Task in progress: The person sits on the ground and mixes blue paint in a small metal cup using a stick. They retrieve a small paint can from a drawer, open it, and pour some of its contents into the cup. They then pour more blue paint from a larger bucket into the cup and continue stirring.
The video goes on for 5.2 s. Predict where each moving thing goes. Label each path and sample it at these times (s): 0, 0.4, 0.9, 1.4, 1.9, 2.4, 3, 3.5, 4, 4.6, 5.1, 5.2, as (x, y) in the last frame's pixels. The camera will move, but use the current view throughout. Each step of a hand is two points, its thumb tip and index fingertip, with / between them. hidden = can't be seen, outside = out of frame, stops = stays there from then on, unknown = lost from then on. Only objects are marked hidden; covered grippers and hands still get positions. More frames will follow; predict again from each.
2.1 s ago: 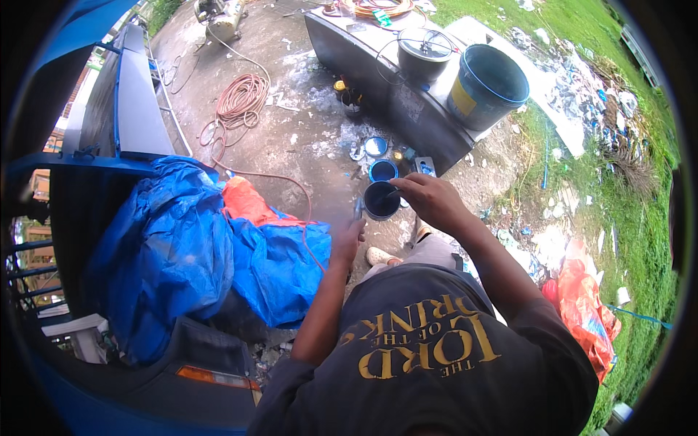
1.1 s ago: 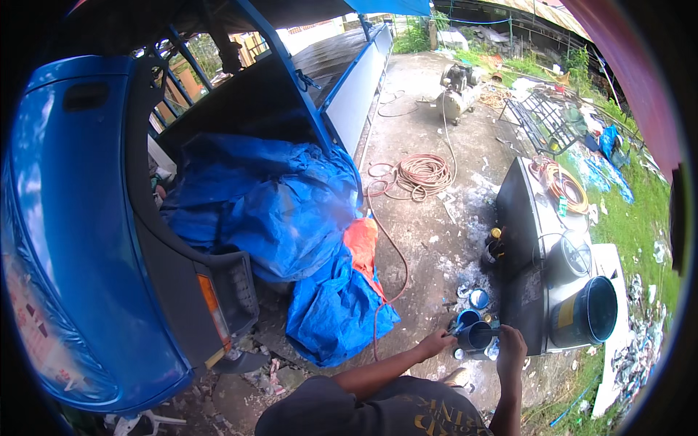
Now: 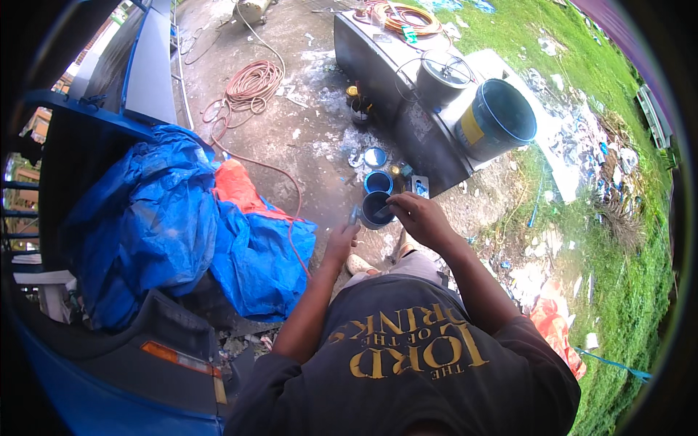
spray gun with metal cup and air hose: (375, 210) (369, 205) (331, 176) (331, 159) (346, 170) (351, 173) (351, 198) (381, 216) (385, 221) (391, 220) stops
flat stirring stick: (384, 208) (353, 180) (327, 158) (325, 144) (343, 159) (348, 164) (349, 188) (383, 207) (387, 213) (396, 213) stops
left hand: (356, 225)/(356, 231) (352, 223)/(352, 227) (329, 206)/(327, 204) (329, 190)/(325, 189) (342, 194)/(340, 196) (347, 191)/(344, 193) (353, 213)/(349, 214) (379, 231)/(375, 232) (377, 234)/(371, 233) (389, 235)/(378, 231) (363, 222)/(358, 224) (351, 205)/(348, 207)
right hand: (396, 207)/(392, 199) (399, 175)/(408, 148) (440, 222)/(421, 230) (430, 199)/(428, 207) (428, 202)/(428, 201) (415, 195)/(415, 189) (397, 189)/(400, 186) (400, 184)/(403, 184) (403, 183)/(402, 186) (403, 180)/(401, 184) stops

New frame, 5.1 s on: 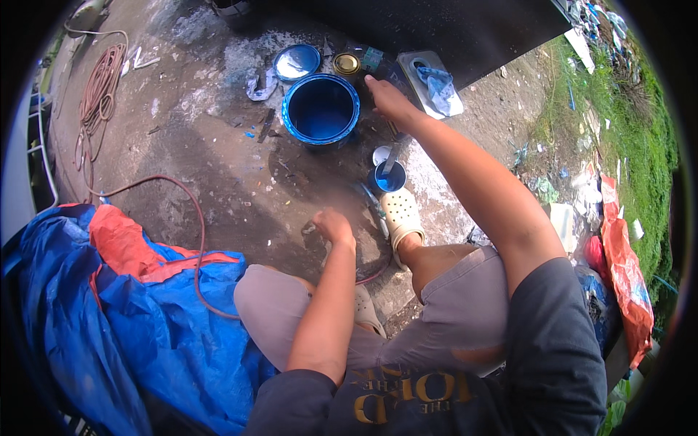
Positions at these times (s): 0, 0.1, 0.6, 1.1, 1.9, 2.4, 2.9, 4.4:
spray gun with metal cup and air hose: (388, 178) (388, 178) (388, 178) (387, 178) (371, 186) (376, 194) stops
flat stirring stick: (392, 158) (392, 158) (392, 158) (392, 157) (371, 167) (376, 174) stops
large round can of blue paint: (321, 110) (321, 110) (321, 110) (321, 110) (321, 110) (321, 110) (321, 110) (317, 143)
left hand: (327, 204)/(320, 208) (285, 183)/(284, 186) (274, 55)/(274, 59) (381, 196)/(353, 195) (368, 210)/(346, 203) (384, 218)/(355, 208) (255, 81)/(269, 89) (270, 149)/(295, 156)
right hand: (367, 76)/(368, 90) (364, 80)/(368, 94) (357, 84)/(357, 98) (362, 80)/(362, 94) (355, 85)/(353, 97) (357, 81)/(349, 98) (356, 95)/(360, 111) (331, 90)/(323, 104)

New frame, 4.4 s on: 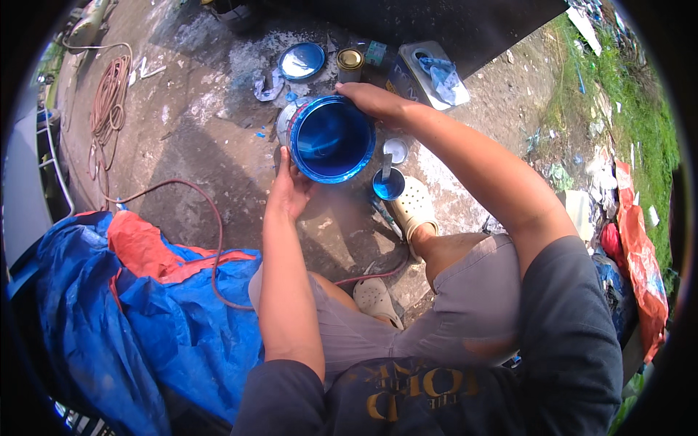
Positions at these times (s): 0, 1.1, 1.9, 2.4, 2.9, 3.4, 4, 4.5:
large round can of blue paint: (327, 138) (337, 155) (336, 153) (338, 152) (340, 153) (341, 150) (347, 147) (350, 147)
left hand: (281, 147)/(308, 151) (306, 191)/(318, 172) (306, 192)/(314, 173) (306, 195)/(312, 176) (307, 197)/(314, 176) (308, 190)/(315, 172) (317, 189)/(317, 163) (315, 182)/(322, 164)
right hand: (338, 85)/(331, 99) (376, 132)/(361, 117) (386, 135)/(369, 119) (389, 140)/(372, 122) (391, 142)/(374, 124) (394, 139)/(379, 121) (399, 138)/(384, 120) (403, 136)/(389, 118)

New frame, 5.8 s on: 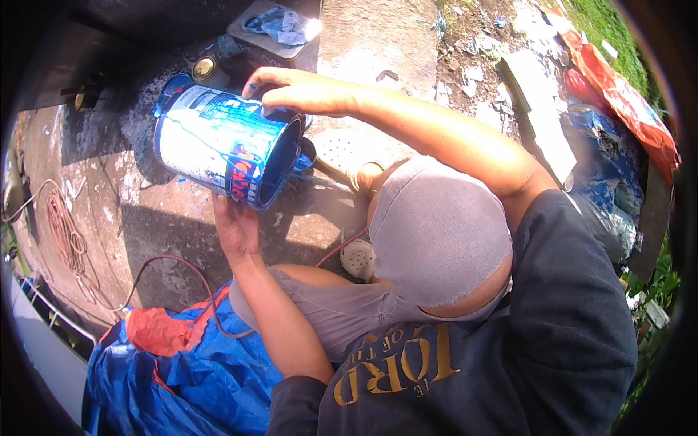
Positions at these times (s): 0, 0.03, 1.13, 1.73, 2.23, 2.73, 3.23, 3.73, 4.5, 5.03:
spray gun with metal cup and air hose: (306, 156) (306, 156) (306, 156) (306, 156) (306, 156) (306, 156) (306, 156) (306, 156) (302, 155) (266, 197)
flat stirring stick: hidden hidden hidden hidden hidden hidden (284, 140) (284, 140) (287, 139) (242, 191)
large round can of blue paint: (228, 146) (228, 146) (229, 152) (233, 159) (232, 166) (230, 170) (211, 171) (189, 137) stops
left hand: (220, 196)/(222, 170) (220, 196)/(222, 170) (216, 199)/(224, 178) (212, 199)/(222, 179) (212, 202)/(227, 179) (218, 203)/(234, 181) (196, 197)/(222, 173) (182, 168)/(200, 158) (328, 166)/(312, 174) (307, 199)/(301, 206)
right hand: (262, 108)/(245, 99) (262, 108)/(245, 99) (248, 108)/(237, 100) (221, 114)/(227, 107) (209, 107)/(224, 111) (209, 111)/(225, 117) (191, 122)/(205, 125) (167, 98)/(189, 98) (151, 71)/(163, 76) (157, 62)/(171, 63)

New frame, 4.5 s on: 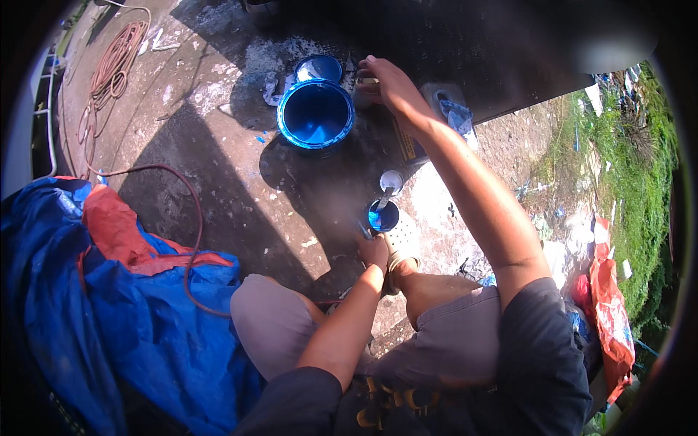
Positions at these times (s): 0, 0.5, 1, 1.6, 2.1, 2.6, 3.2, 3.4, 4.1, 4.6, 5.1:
spray gun with metal cup and air hose: (382, 217) (338, 228) (283, 233) (276, 222) (248, 206) (255, 212) (257, 207) (272, 196) (288, 176) (294, 178) (288, 173)
flat stirring stick: (385, 198) (330, 208) (258, 215) (247, 203) (222, 184) (226, 192) (233, 188) (254, 173) (275, 142) (294, 138) (285, 127)
round paint can lid: (317, 70) (317, 70) (317, 70) (307, 68) (293, 48) outside (314, 105) stops
blue-stained rag: (456, 116) (456, 116) (456, 116) (456, 116) (456, 116) (456, 116) (456, 116) (456, 116) (456, 116) (457, 120) (322, 216)
left hand: (379, 235)/(360, 230) (349, 248)/(336, 247) (313, 261)/(310, 261) (308, 251)/(304, 251) (286, 230)/(287, 232) (295, 224)/(297, 227) (299, 221)/(294, 221) (310, 221)/(301, 215) (312, 206)/(290, 196) (326, 199)/(291, 199) (321, 193)/(283, 193)
right hand: (371, 55)/(361, 64) (341, 37)/(345, 48) (334, 55)/(344, 64) (322, 55)/(322, 57) (314, 50)/(319, 46) outside (323, 143)/(322, 134) (322, 151)/(319, 140) (468, 140)/(471, 133) (484, 119)/(494, 118) (316, 197)/(308, 184)

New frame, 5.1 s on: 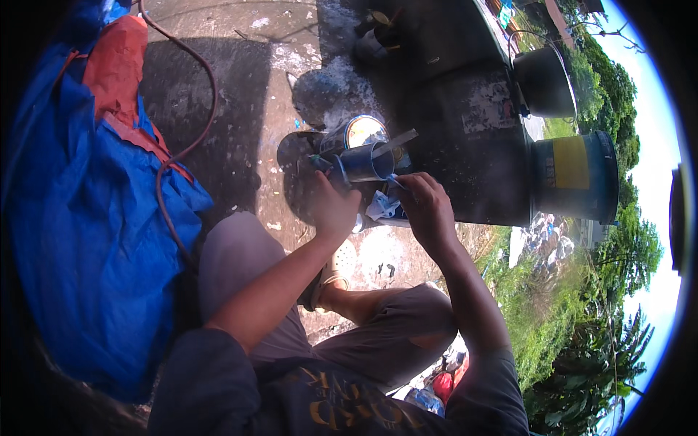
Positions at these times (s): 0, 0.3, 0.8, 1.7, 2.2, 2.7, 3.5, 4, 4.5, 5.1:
spray gun with metal cup and air hose: (364, 165) (355, 173) (360, 170) (335, 149) (324, 142) (332, 149) (340, 172) (359, 197) (394, 192) (403, 205)
flat stirring stick: (394, 143) (409, 144) (389, 151) (350, 112) (337, 98) (346, 123) (356, 150) (377, 180) (413, 178) (428, 196)
blue-stained rag: (384, 203) (370, 193) (362, 201) (355, 204) (416, 185) (463, 211) (368, 141) stops
rectangular metal thinner can: (390, 209) (390, 209) (390, 209) (390, 209) (390, 209) (390, 209) (390, 209) (414, 202) (434, 225) (449, 249)
left hand: (354, 193)/(316, 173) (356, 199)/(316, 177) (350, 197)/(313, 178) (314, 179)/(319, 185) (306, 171)/(310, 180) (317, 183)/(313, 181) (326, 206)/(311, 178) (340, 223)/(326, 197) (375, 216)/(349, 194) (388, 226)/(363, 199)
right hand: (400, 190)/(400, 181) (379, 171)/(375, 163) (376, 209)/(370, 200) (395, 200)/(388, 192) (461, 195)/(457, 186) (484, 213)/(484, 208) (422, 177)/(436, 169) (411, 209)/(442, 201) (433, 241)/(443, 214) (451, 261)/(447, 232)

